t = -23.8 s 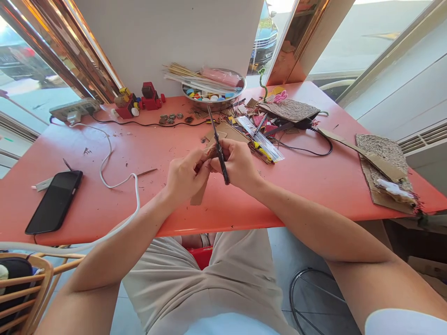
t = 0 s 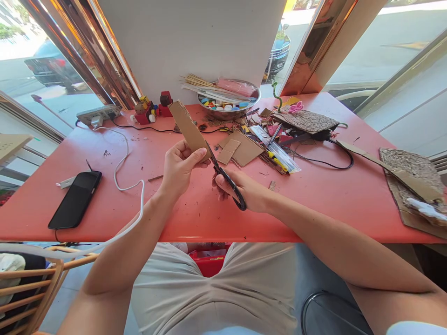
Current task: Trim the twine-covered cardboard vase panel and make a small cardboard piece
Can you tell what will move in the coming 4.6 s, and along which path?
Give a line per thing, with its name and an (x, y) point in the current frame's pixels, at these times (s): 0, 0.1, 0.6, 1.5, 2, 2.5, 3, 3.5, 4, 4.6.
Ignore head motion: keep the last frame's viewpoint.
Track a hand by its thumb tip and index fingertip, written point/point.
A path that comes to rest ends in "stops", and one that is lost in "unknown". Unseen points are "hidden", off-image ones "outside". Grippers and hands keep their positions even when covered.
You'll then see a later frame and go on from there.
black-handled scissors: (217, 167) (217, 168) (217, 170) (218, 169) (222, 168) (220, 171) (219, 172) (220, 172) (221, 170) (240, 148)
small brown cardboard strip: (189, 131) (189, 131) (189, 130) (196, 135) (202, 144) (198, 144) (200, 151) (201, 151) (204, 156) (196, 146)
left hand: (211, 151)/(199, 150) (211, 151)/(199, 150) (212, 150)/(199, 151) (213, 143)/(202, 157) (218, 151)/(203, 163) (213, 148)/(200, 162) (214, 151)/(199, 167) (218, 150)/(201, 168) (222, 153)/(204, 169) (211, 142)/(199, 157)
right hand: (207, 174)/(217, 187) (202, 175)/(218, 187) (194, 180)/(219, 192) (198, 176)/(217, 193) (204, 171)/(218, 190) (198, 179)/(214, 193) (204, 175)/(212, 193) (206, 172)/(217, 193) (205, 171)/(211, 192) (219, 154)/(228, 166)

